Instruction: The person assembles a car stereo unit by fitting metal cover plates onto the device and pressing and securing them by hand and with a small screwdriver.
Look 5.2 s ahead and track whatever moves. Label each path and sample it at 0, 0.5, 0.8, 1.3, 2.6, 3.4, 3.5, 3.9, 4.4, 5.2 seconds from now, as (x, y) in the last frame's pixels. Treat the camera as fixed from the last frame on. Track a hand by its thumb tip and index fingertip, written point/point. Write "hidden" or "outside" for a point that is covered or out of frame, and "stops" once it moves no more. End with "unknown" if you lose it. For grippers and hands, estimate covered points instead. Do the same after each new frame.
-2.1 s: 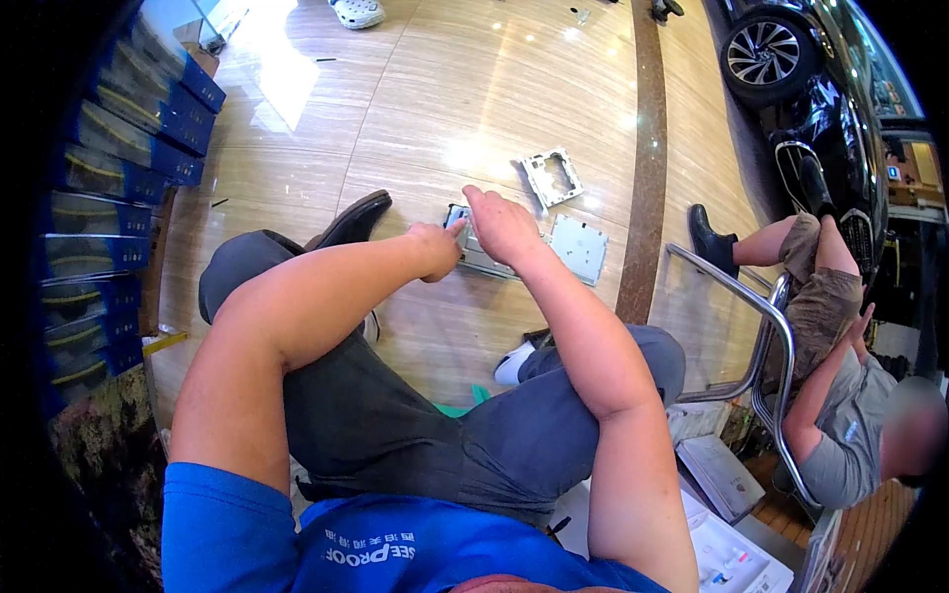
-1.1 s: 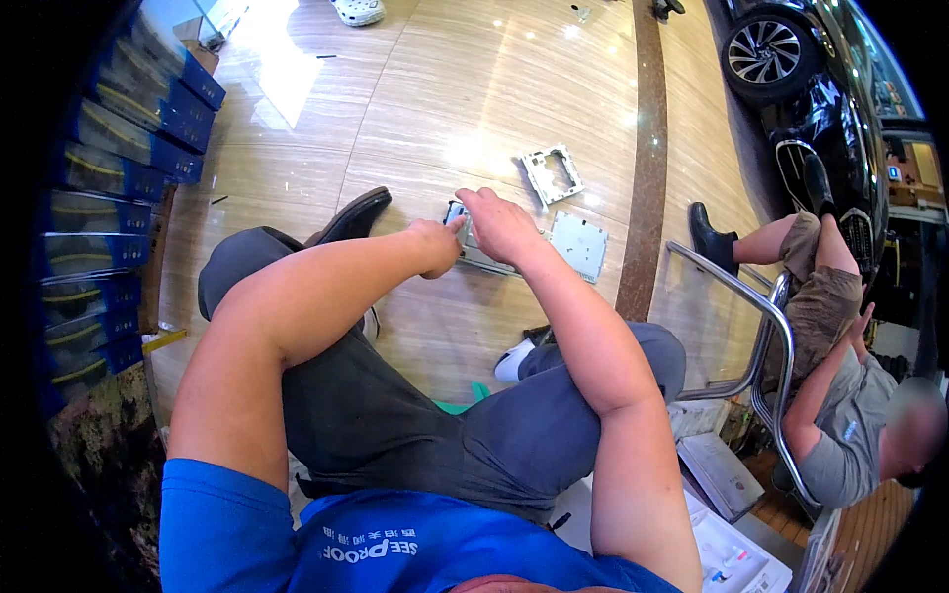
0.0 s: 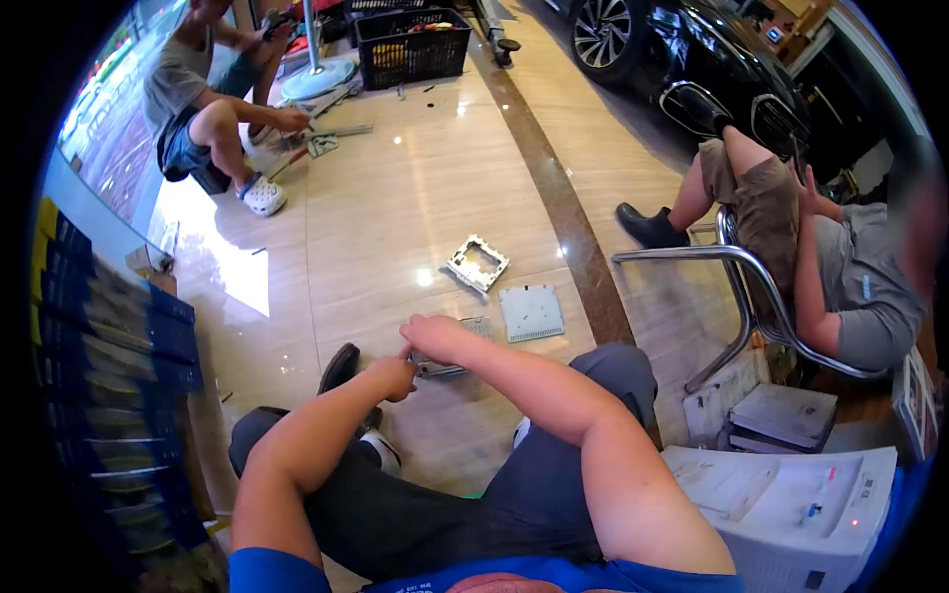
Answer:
small green-handled screwdriver: hidden hidden hidden hidden hidden (496, 250) (493, 245) (478, 256) (462, 314) (470, 327)
left hand: (412, 392)/(410, 375) (411, 386)/(413, 364) (418, 375)/(418, 347) (418, 387)/(417, 360) (420, 397)/(419, 378) (464, 262)/(459, 267) (454, 256)/(451, 265) (422, 271)/(426, 279) (448, 320)/(452, 318) (454, 336)/(453, 333)
right hand: (422, 342)/(415, 335) (450, 339)/(445, 333) (463, 343)/(459, 338) (474, 347)/(465, 340) (488, 344)/(472, 338) (503, 260)/(504, 247) (506, 257)/(506, 247) (502, 259)/(505, 251) (471, 319)/(472, 308) (482, 333)/(484, 325)

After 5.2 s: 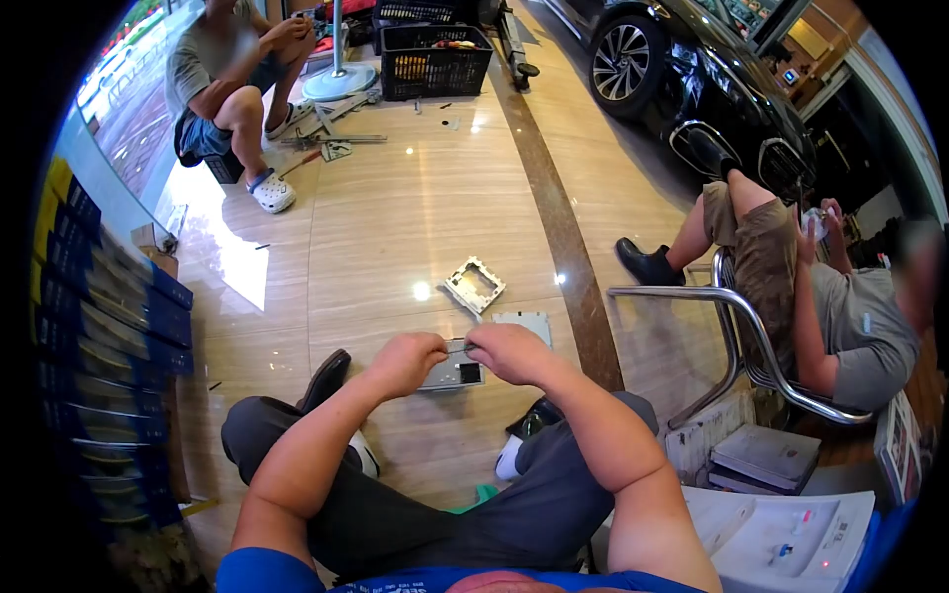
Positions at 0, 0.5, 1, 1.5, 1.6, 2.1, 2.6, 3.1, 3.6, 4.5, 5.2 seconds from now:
small green-handled screwdriver: (460, 348) (471, 348) (465, 342) (471, 342) (470, 342) (476, 353) (491, 316) (497, 307) (503, 312) (524, 315) (529, 356)
left hand: (443, 356)/(443, 352) (440, 356)/(439, 352) (431, 341)/(426, 342) (434, 328)/(424, 333) (437, 331)/(427, 334) (441, 346)/(436, 344) (424, 329)/(419, 327) (428, 405)/(423, 392) (433, 437)/(429, 420) (437, 436)/(433, 419) (431, 422)/(432, 415)
right hand: (471, 355)/(473, 348) (481, 355)/(485, 348) (476, 351)/(481, 343) (483, 351)/(490, 343) (482, 352)/(488, 342) (470, 354)/(475, 344) (500, 319)/(502, 313) (505, 315)/(505, 305) (512, 320)/(512, 307) (528, 325)/(530, 317) (537, 349)/(538, 349)

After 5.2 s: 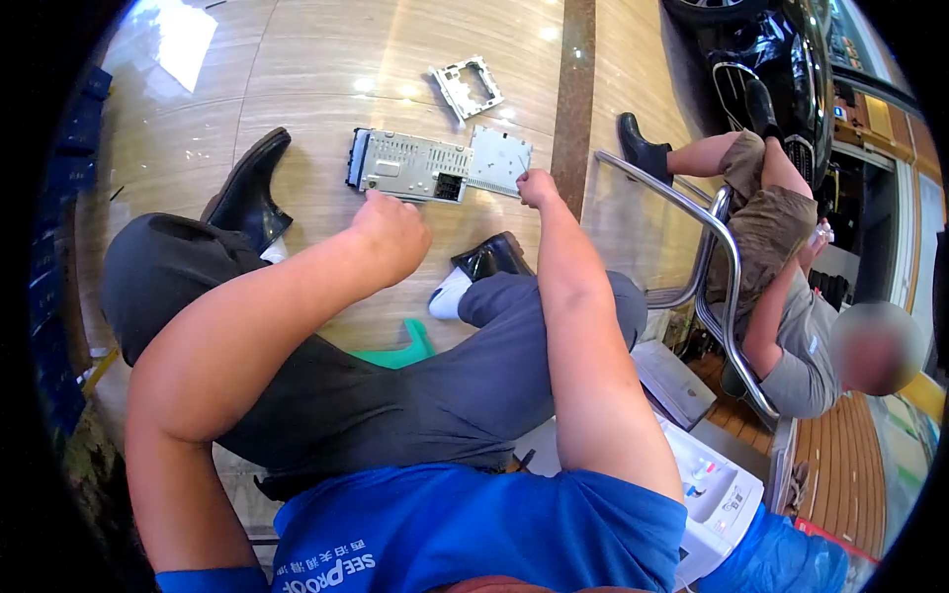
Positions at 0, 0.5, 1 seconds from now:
small green-handled screwdriver: (506, 187) (506, 158) (500, 156)
right hand: (517, 182)/(518, 183) (498, 170)/(500, 172) (495, 164)/(496, 165)

